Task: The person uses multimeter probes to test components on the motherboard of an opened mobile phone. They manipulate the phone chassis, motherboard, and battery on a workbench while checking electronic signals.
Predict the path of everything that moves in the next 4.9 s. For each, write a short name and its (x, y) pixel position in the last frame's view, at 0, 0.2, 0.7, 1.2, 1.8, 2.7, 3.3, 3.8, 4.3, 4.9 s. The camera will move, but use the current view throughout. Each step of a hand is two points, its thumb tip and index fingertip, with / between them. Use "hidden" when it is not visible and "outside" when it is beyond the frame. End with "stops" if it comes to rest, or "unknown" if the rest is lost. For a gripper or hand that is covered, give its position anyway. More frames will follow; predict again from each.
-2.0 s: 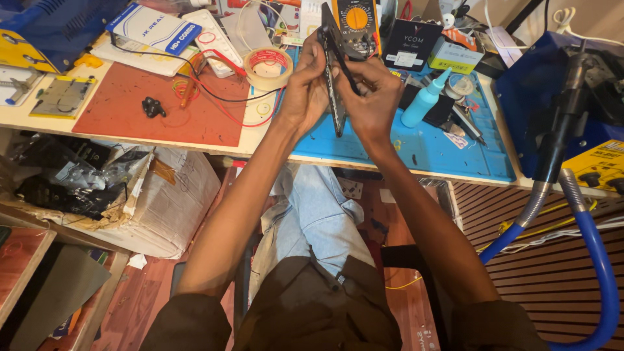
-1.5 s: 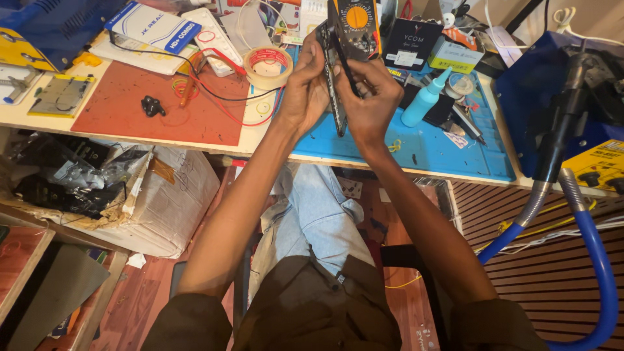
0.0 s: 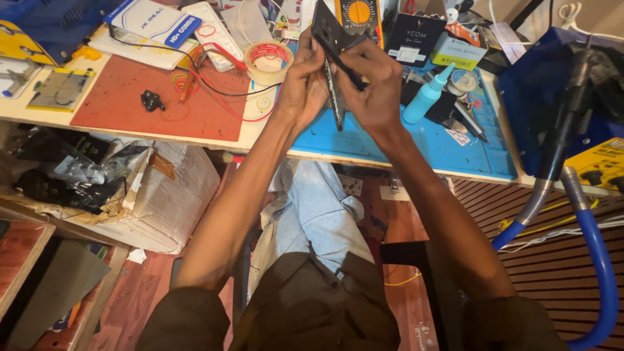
black smartphone with open back: (332, 72) (328, 68) (331, 66) (326, 62) (326, 57) (324, 58) (329, 54) (340, 67) (329, 69) (348, 47)
left hand: (320, 57)/(321, 27) (312, 44)/(321, 26) (316, 40)/(315, 5) (299, 31)/(302, 1) (314, 41)/(304, 3) (300, 31)/(294, 14) (315, 28)/(290, 20) (311, 55)/(316, 39) (316, 58)/(315, 40) (334, 63)/(334, 30)
right hand: (336, 65)/(334, 55) (326, 75)/(329, 57) (327, 87)/(332, 53) (339, 92)/(332, 51) (337, 94)/(332, 51) (339, 102)/(349, 73) (351, 80)/(362, 66) (366, 78)/(376, 71) (352, 70)/(363, 62) (358, 53)/(372, 33)

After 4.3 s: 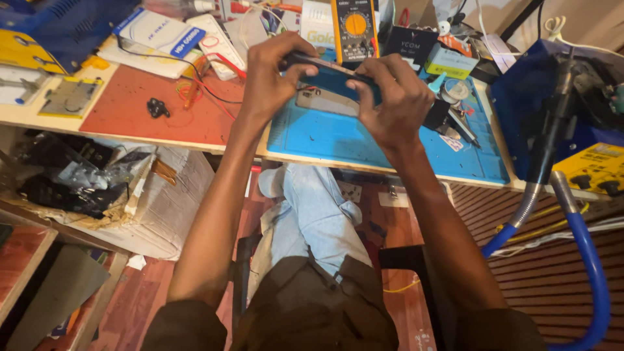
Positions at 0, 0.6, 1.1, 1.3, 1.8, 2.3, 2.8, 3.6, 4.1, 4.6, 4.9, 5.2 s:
black smartphone with open back: (330, 77) (347, 56) (341, 66) (333, 67) (324, 65) (316, 65) (312, 66) (312, 67) (347, 65) (344, 68) (314, 41) (317, 34)
left hand: (317, 67)/(316, 49) (334, 71)/(334, 40) (331, 70)/(332, 58) (331, 63)/(325, 50) (320, 59)/(300, 44) (294, 62)/(273, 33) (281, 65)/(254, 51) (289, 63)/(278, 41) (335, 65)/(342, 45) (327, 73)/(328, 56) (321, 55)/(308, 31) (320, 48)/(302, 22)
right hand: (352, 78)/(362, 70) (357, 61)/(370, 42) (352, 64)/(362, 50) (342, 72)/(359, 47) (335, 81)/(352, 61) (338, 88)/(354, 70) (348, 86)/(363, 73) (325, 93)/(337, 50) (361, 66)/(366, 40) (355, 61)/(373, 45) (348, 66)/(363, 48) (354, 61)/(368, 48)

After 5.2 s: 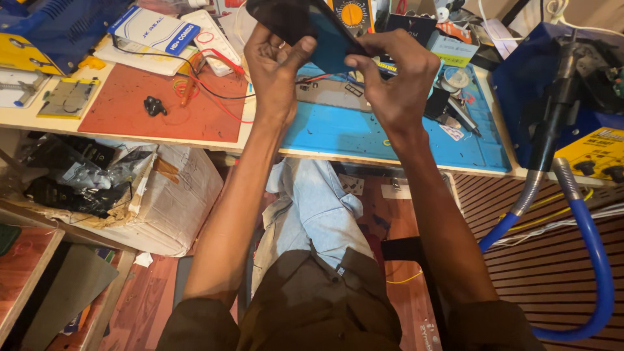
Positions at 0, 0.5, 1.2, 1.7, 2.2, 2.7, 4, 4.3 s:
black smartphone with open back: (310, 29) (310, 42) (293, 50) (308, 62) (312, 72) (314, 74) (295, 63) (291, 57)
left hand: (314, 43)/(296, 17) (298, 42)/(287, 12) (279, 25)/(320, 16) (276, 24)/(325, 16) (269, 27)/(340, 27) (275, 27)/(343, 35) (289, 39)/(306, 19) (271, 35)/(290, 28)
right hand: (349, 55)/(362, 42) (350, 72)/(366, 63) (324, 95)/(331, 90) (359, 51)/(347, 55) (363, 55)/(345, 59) (321, 93)/(336, 41) (388, 54)/(359, 64) (367, 62)/(356, 64)

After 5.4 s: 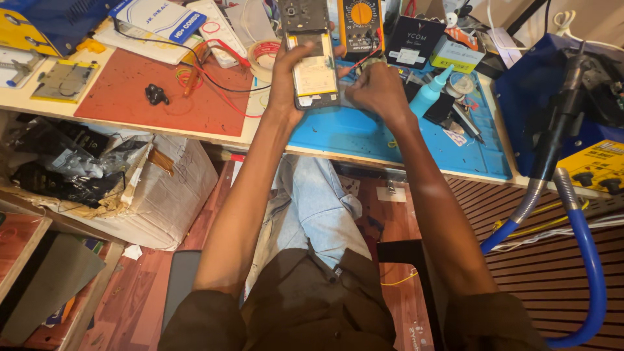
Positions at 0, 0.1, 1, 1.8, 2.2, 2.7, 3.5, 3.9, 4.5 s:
black smartphone with open back: (310, 53) (315, 55) (334, 76) (334, 77) (332, 78) (330, 78) (330, 79) (325, 77) (338, 80)
grey pen-shaped electric screwdriver: (465, 118) (465, 118) (465, 118) (465, 118) (465, 118) (465, 118) (465, 118) (481, 89) (511, 36)
left hand: (309, 45)/(321, 23) (322, 53)/(319, 25) (342, 78)/(341, 51) (346, 82)/(342, 48) (345, 82)/(338, 43) (336, 85)/(324, 30) (317, 58)/(329, 38) (314, 57)/(317, 28) (328, 59)/(330, 32)
right hand: (353, 91)/(361, 90) (358, 77)/(365, 78) (342, 60)/(348, 54) (328, 59)/(333, 51) (330, 58)/(329, 54) (337, 76)/(322, 57) (350, 72)/(335, 60) (469, 100)/(481, 87) (506, 65)/(494, 61)

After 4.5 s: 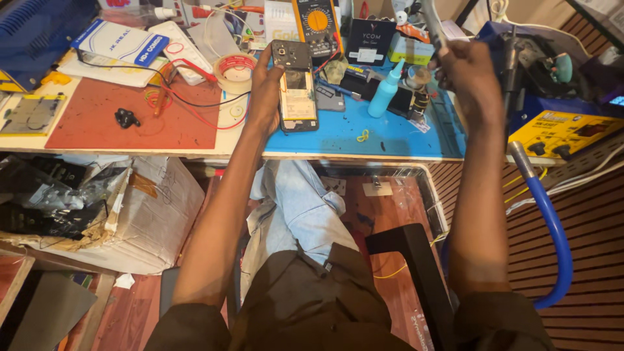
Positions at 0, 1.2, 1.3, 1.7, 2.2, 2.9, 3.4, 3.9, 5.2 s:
black smartphone with open back: (295, 86) (290, 85) (289, 85) (289, 86) (287, 87) (290, 89) (289, 87) (289, 87) (256, 71)
grey pen-shaped electric screwdriver: (436, 31) (330, 43) (329, 43) (322, 49) (307, 50) (316, 46) (318, 47) (317, 45) (307, 79)
left hand: (282, 67)/(282, 42) (279, 67)/(268, 35) (278, 66)/(267, 35) (279, 65)/(266, 36) (280, 66)/(269, 37) (282, 70)/(269, 39) (281, 72)/(268, 38) (283, 68)/(269, 35) (246, 56)/(243, 49)
right hand: (440, 57)/(431, 55) (304, 53)/(315, 38) (303, 53)/(315, 37) (293, 59)/(304, 43) (286, 62)/(290, 48) (289, 59)/(301, 43) (288, 58)/(299, 43) (289, 58)/(299, 43) (317, 101)/(318, 91)

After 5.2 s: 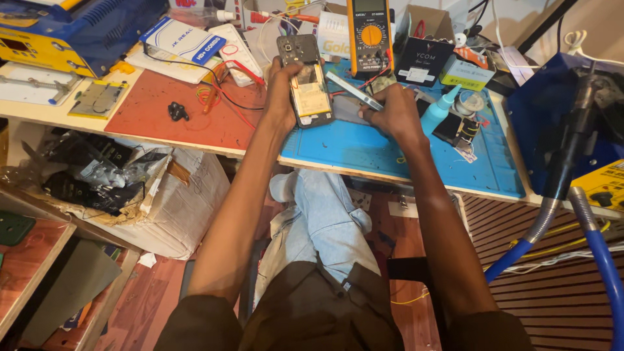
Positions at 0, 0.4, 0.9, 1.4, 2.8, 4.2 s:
black smartphone with open back: (306, 81) (321, 92) (494, 130) (492, 148) (334, 110) (335, 111)
grey pen-shaped electric screwdriver: (357, 93) (363, 103) hidden hidden (368, 55) (352, 42)
left hand: (300, 65)/(297, 58) (324, 86)/(322, 71) (502, 116)/(497, 100) (499, 134)/(503, 115) (338, 91)/(334, 64) (340, 96)/(331, 61)
right hand: (364, 115)/(366, 105) (376, 119)/(384, 113) unknown

